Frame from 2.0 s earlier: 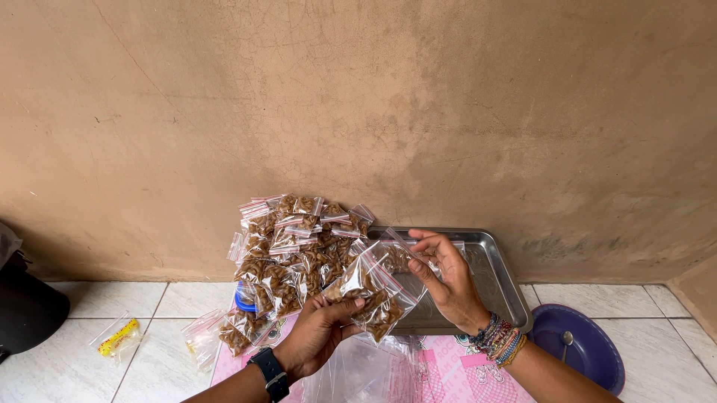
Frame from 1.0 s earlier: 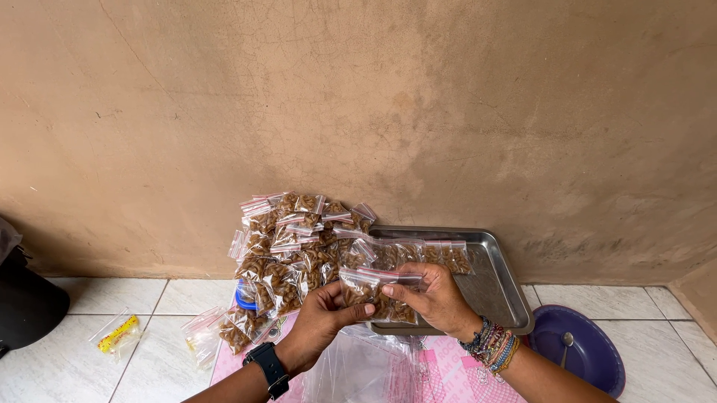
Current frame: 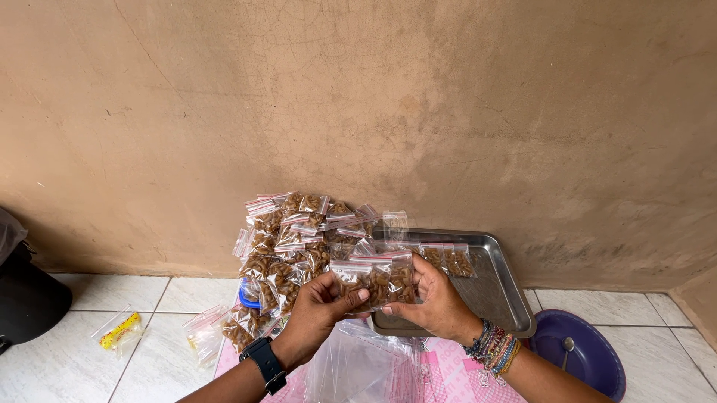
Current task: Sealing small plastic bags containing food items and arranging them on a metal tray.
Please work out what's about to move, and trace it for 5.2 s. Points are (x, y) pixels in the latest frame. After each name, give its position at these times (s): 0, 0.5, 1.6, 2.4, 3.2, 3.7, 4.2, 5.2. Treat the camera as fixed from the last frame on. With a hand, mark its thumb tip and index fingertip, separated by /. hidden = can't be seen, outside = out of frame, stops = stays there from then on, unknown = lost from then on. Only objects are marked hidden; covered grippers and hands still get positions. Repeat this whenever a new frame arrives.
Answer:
clear plastic bag with small snack packets: (371, 276) (374, 289) (382, 318) (378, 300) (367, 293) (361, 288) (366, 286) (368, 290)
left hand: (360, 296)/(338, 303) (366, 315)/(369, 291) (373, 337)/(381, 321) (367, 311)/(374, 302) (353, 285)/(359, 293) (345, 280)/(354, 286) (349, 284)/(357, 277) (347, 281)/(354, 283)
right hand: (388, 315)/(388, 261) (405, 288)/(394, 259) (394, 307)/(391, 309) (391, 296)/(391, 290) (384, 315)/(381, 269) (384, 325)/(376, 289) (380, 317)/(378, 281) (375, 320)/(372, 293)

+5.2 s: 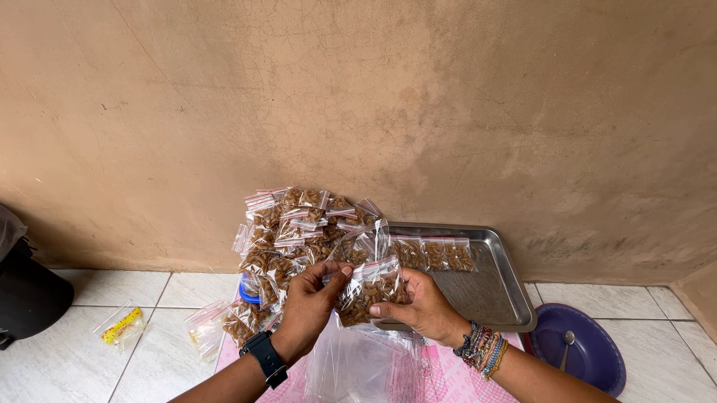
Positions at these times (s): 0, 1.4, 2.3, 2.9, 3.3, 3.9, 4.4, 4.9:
clear plastic bag with small snack packets: (369, 284) (373, 283) (376, 285) (377, 291) (377, 292) (379, 290) (379, 302) (380, 303)
left hand: (347, 274)/(354, 277) (366, 310)/(363, 301) (366, 306)/(364, 300) (369, 303)/(361, 304) (372, 311)/(373, 305) (369, 314)/(357, 310) (370, 324)/(372, 311) (373, 326)/(375, 316)
right hand: (375, 314)/(373, 287) (386, 304)/(381, 273) (386, 296)/(388, 274) (388, 287)/(388, 278) (384, 302)/(382, 268) (386, 309)/(400, 229) (386, 316)/(380, 283) (384, 303)/(381, 304)

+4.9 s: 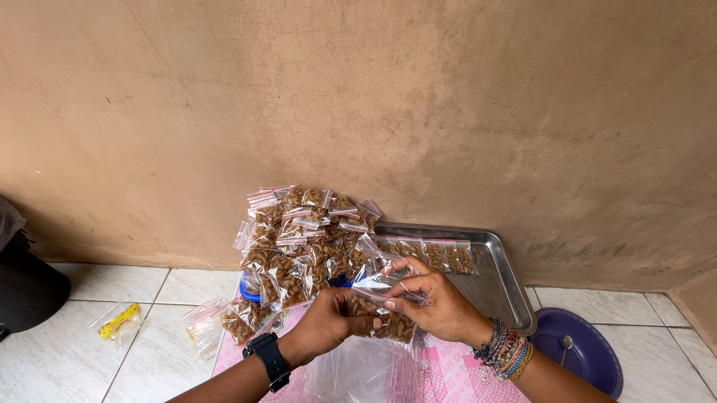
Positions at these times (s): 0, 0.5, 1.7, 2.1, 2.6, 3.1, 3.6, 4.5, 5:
clear plastic bag with small snack packets: (383, 305) (382, 306) (374, 288) (376, 291) (375, 292) (367, 285) (367, 285) (381, 278) (383, 281)
left hand: (376, 327)/(378, 317) (378, 322)/(377, 318) (368, 314)/(369, 297) (366, 295)/(365, 296) (359, 281)/(366, 292) (353, 277)/(364, 279) (353, 276)/(362, 277) (373, 303)/(373, 294) (373, 312)/(373, 299)
right hand: (388, 304)/(384, 305) (387, 303)/(385, 307) (388, 300)/(385, 275) (391, 292)/(384, 284) (395, 280)/(385, 276) (387, 306)/(383, 289) (386, 305)/(383, 291) (387, 304)/(385, 283) (389, 305)/(389, 283)

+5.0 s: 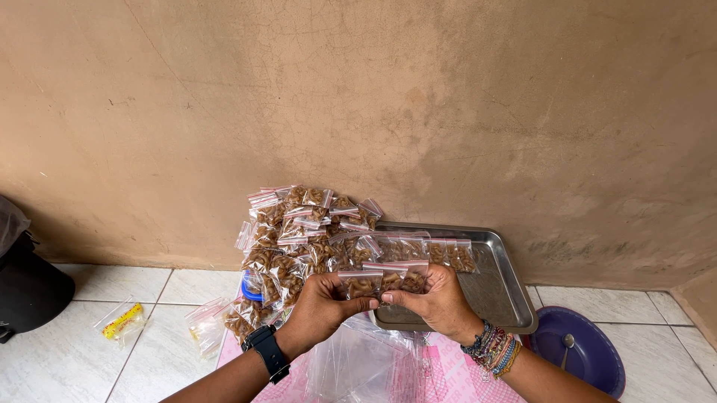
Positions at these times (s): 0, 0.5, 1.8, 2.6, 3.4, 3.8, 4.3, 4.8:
clear plastic bag with small snack packets: (382, 276) (381, 284) (379, 285) (376, 288) (364, 280) (363, 279) (372, 287) (369, 277)
left hand: (372, 308)/(372, 295) (369, 308)/(375, 283) (348, 288)/(350, 260) (355, 294)/(351, 274) (346, 290)/(329, 261) (340, 287)/(326, 253) (340, 282)/(340, 254) (320, 247)/(352, 263)
right hand: (388, 301)/(388, 278) (392, 306)/(386, 280) (398, 288)/(392, 247) (395, 302)/(388, 249) (397, 299)/(390, 284) (409, 305)/(388, 283) (398, 288)/(394, 279) (406, 277)/(403, 269)

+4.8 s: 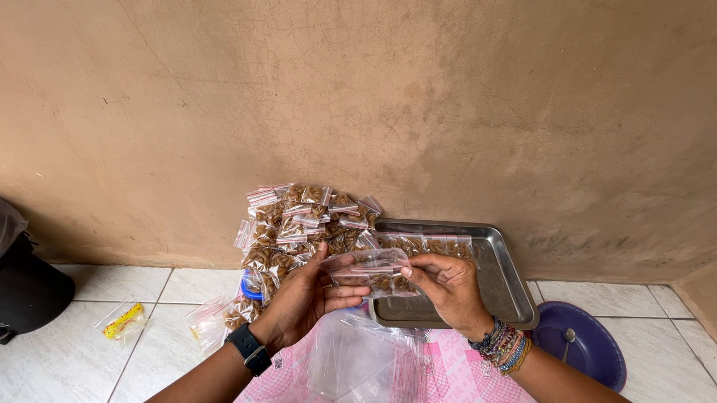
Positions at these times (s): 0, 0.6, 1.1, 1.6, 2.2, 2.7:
left hand: (320, 245)/(353, 261) (355, 295)/(356, 258) (365, 299)/(348, 309) (366, 304)/(366, 296) (358, 303)/(358, 300) (360, 313)/(358, 299)
right hand: (407, 274)/(404, 266) (407, 272)/(402, 263) (396, 285)/(388, 260) (381, 304)/(381, 291) (389, 300)/(384, 280) (392, 299)/(386, 275)

